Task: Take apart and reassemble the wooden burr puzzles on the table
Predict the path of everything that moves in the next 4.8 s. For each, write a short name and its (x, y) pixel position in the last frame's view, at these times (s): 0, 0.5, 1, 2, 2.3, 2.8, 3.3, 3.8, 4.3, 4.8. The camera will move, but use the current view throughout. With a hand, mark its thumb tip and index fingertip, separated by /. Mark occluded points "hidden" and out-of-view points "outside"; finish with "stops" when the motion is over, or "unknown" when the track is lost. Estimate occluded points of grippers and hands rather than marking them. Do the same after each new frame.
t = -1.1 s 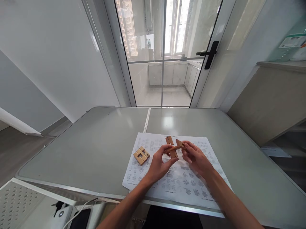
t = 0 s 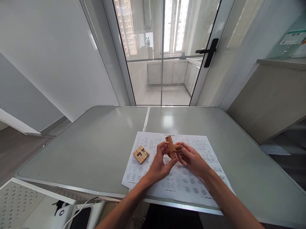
flat brown wooden puzzle slat with side notch: (171, 146) (171, 149) (176, 150) (174, 151) (174, 152) (173, 149) (180, 143) (199, 135) stops
flat brown wooden puzzle crossbar slat: (171, 149) (172, 152) (177, 152) (173, 153) (173, 154) (177, 153) (180, 141) (200, 135) stops
flat brown slotted wooden puzzle slat: (176, 148) (176, 151) (179, 152) (177, 153) (176, 154) (174, 154) (181, 144) (198, 135) stops
left hand: (178, 160)/(170, 144) (181, 163)/(167, 138) (176, 159)/(168, 138) (182, 166)/(167, 138) (183, 166)/(167, 138) (181, 162)/(170, 140) (179, 159)/(169, 138) (176, 154)/(173, 146) (176, 155)/(174, 147) (174, 159)/(178, 157)
right hand: (179, 146)/(175, 147) (180, 147)/(176, 148) (181, 146)/(177, 149) (179, 150)/(177, 149) (178, 148)/(175, 151) (177, 149)/(175, 152) (184, 142)/(183, 146) (197, 138)/(198, 134) (196, 138)/(196, 138) (178, 144)/(178, 148)

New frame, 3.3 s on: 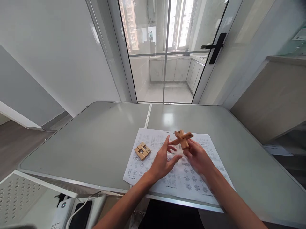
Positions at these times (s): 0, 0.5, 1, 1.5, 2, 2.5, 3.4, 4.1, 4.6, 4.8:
flat brown wooden puzzle slat with side notch: (183, 140) (201, 133) stops
flat brown wooden puzzle crossbar slat: (182, 139) (202, 133) stops
flat brown slotted wooden puzzle slat: (184, 142) (201, 133) stops
light notched wooden puzzle block: (140, 153) (140, 153) (140, 153) (140, 153) (140, 153) (142, 155) (139, 166) (138, 169) stops
light notched wooden puzzle block: (146, 148) (146, 148) (146, 148) (146, 148) (146, 148) (149, 151) (154, 161) (159, 170) stops
light wooden puzzle key block with narrow neck: (142, 151) (142, 151) (142, 151) (142, 151) (143, 150) (146, 154) (147, 164) stops
left hand: (181, 156)/(171, 135) (178, 152)/(175, 143) (178, 152)/(176, 145) (176, 156)/(181, 155) (148, 154)/(141, 141) (150, 157)/(145, 143) (145, 172)/(141, 155) (140, 176)/(139, 158) (139, 178)/(137, 158) (138, 176)/(136, 158)
right hand: (187, 140)/(185, 143) (200, 136)/(200, 132) (199, 136)/(198, 136) (180, 141)/(180, 145) (175, 146)/(176, 151) (174, 146)/(175, 151) (157, 173)/(149, 155) (158, 177)/(161, 160) (156, 180)/(160, 162) (156, 179)/(162, 160)

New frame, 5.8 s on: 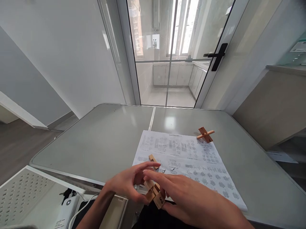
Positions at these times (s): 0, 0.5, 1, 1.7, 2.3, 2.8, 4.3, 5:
light notched wooden puzzle block: (152, 193) (151, 197) (150, 202) (148, 205) (148, 205) (148, 207) (157, 181) (158, 180)
light notched wooden puzzle block: (155, 194) (156, 204) (151, 206) (152, 211) (151, 211) (151, 213) (152, 179) (153, 181)
left hand: (146, 205)/(162, 166) (151, 203)/(166, 167) (138, 221)/(165, 169) (141, 222)/(167, 173) (141, 222)/(166, 173) (139, 227)/(165, 174) (153, 174)/(164, 175) (157, 173)/(163, 181)
right hand: (167, 201)/(140, 178) (167, 203)/(141, 192) (157, 224)/(145, 199) (161, 210)/(157, 217) (161, 208)/(155, 218) (158, 205)/(155, 219) (157, 186)/(146, 172) (160, 183)/(150, 171)

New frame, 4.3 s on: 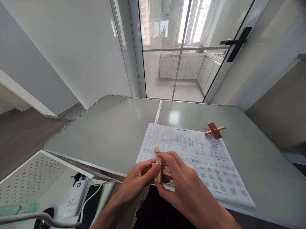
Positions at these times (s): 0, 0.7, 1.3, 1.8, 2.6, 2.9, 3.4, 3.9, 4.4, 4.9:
light notched wooden puzzle block: (164, 172) (165, 171) (161, 171) (161, 170) (161, 171) (158, 165) (148, 159) (144, 159) (145, 162) (146, 158)
light notched wooden puzzle block: (159, 170) (161, 172) (156, 170) (157, 168) (157, 166) (153, 161) (146, 154) (142, 156) (146, 158) (150, 155)
light wooden puzzle key block with narrow neck: (158, 151) (158, 151) (158, 151) (158, 151) (158, 151) (159, 153) (160, 155) (156, 155) (151, 160) (152, 159)
left hand: (161, 165)/(171, 166) (165, 165)/(170, 173) (162, 165)/(168, 171) (164, 164)/(170, 167) (165, 165)/(170, 162) (157, 158)/(162, 155) (149, 151)/(149, 149) (152, 165)/(148, 147) (154, 163)/(149, 149) (149, 155)/(152, 148)
right hand: (164, 177)/(154, 162) (167, 174)/(158, 162) (162, 172)/(157, 170) (164, 172)/(156, 168) (162, 172)/(156, 169) (155, 173)/(152, 155) (162, 159)/(163, 153) (157, 155)/(157, 156) (151, 156)/(149, 157) (153, 152)/(152, 163)

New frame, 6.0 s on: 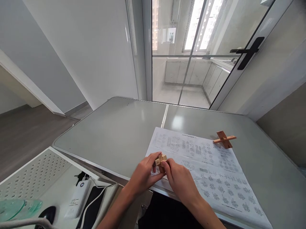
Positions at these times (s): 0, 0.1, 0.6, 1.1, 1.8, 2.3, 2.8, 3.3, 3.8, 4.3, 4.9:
flat brown wooden puzzle slat with side notch: (225, 140) (225, 140) (225, 140) (225, 140) (225, 140) (225, 140) (225, 140) (224, 137) (208, 138) (176, 158) (173, 166)
flat brown wooden puzzle crossbar slat: (225, 139) (225, 139) (225, 139) (225, 139) (225, 139) (225, 139) (225, 139) (224, 137) (208, 138) (175, 157) (170, 165)
flat brown slotted wooden puzzle slat: (225, 141) (225, 141) (225, 141) (225, 141) (225, 141) (225, 141) (225, 141) (224, 138) (208, 138) (176, 156) (172, 163)
light notched wooden puzzle block: (160, 164) (160, 164) (158, 169) (158, 170) (184, 159) (236, 154) stops
light notched wooden puzzle block: (158, 162) (158, 162) (158, 164) (158, 168) (185, 158) (237, 152) stops
light wooden puzzle key block with narrow neck: (164, 160) (163, 160) (159, 162) (157, 169) (183, 157) (236, 153) stops
left hand: (166, 172)/(164, 154) (166, 173)/(164, 155) (164, 180)/(161, 156) (162, 184)/(162, 158) (161, 172)/(160, 151) (160, 165)/(162, 158) (160, 164)/(161, 158) (159, 163)/(161, 158) (159, 163)/(161, 158) (175, 178)/(168, 147) (178, 185)/(173, 152)
right hand: (163, 161)/(165, 172) (162, 162)/(164, 172) (165, 164)/(162, 161) (164, 162)/(169, 175) (190, 156)/(190, 168) (237, 154)/(241, 159) (241, 159)/(246, 160) (231, 132)/(234, 136) (213, 132)/(211, 133) (185, 151)/(180, 155) (180, 160)/(176, 162)

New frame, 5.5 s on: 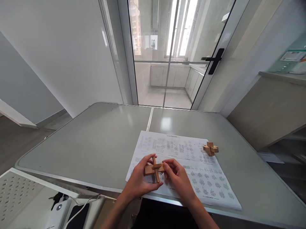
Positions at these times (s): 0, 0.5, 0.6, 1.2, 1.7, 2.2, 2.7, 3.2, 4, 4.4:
flat brown wooden puzzle crossbar slat: (154, 169) (155, 169) (155, 169) (156, 169) (157, 170) (156, 171) (155, 176) (159, 175) (152, 170) (155, 175)
flat brown slotted wooden puzzle slat: (156, 167) (156, 165) (157, 165) (157, 166) (158, 167) (158, 169) (159, 176) (164, 178) (174, 167) (175, 165)
left hand: (161, 184)/(157, 156) (164, 186)/(156, 156) (164, 185)/(156, 156) (163, 186)/(157, 157) (160, 189)/(157, 157) (159, 189)/(155, 158) (157, 195)/(154, 159) (160, 187)/(159, 157) (154, 183)/(147, 154) (156, 190)/(150, 156)
right hand: (164, 162)/(162, 165) (164, 164)/(162, 165) (163, 166)/(161, 165) (163, 167)/(161, 166) (166, 172)/(164, 170) (165, 173)/(161, 172) (165, 180)/(161, 180) (169, 177)/(161, 159) (172, 174)/(174, 155) (167, 180)/(160, 170)

